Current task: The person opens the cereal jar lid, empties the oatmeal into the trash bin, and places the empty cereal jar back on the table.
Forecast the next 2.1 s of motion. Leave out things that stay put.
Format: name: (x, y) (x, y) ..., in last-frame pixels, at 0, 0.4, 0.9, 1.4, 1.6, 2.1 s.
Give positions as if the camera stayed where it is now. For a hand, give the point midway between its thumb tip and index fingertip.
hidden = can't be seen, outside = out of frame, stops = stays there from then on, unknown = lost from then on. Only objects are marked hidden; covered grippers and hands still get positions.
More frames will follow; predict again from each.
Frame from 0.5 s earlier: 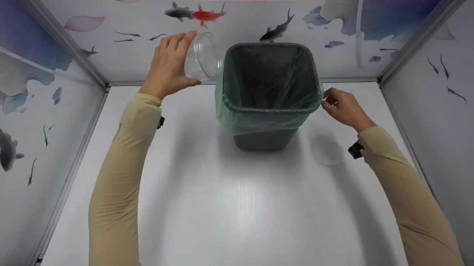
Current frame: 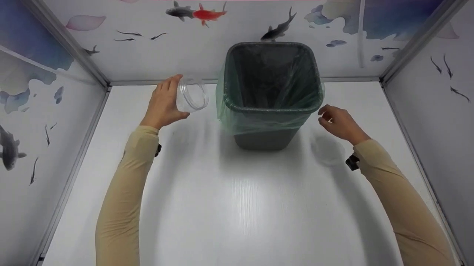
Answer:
clear plastic cereal jar: (191, 95) (193, 124) (211, 155) (244, 168) (256, 171) (267, 173)
left hand: (190, 97) (192, 128) (210, 158) (243, 170) (254, 172) (263, 174)
right hand: (321, 118) (315, 132) (312, 138) (313, 143) stops

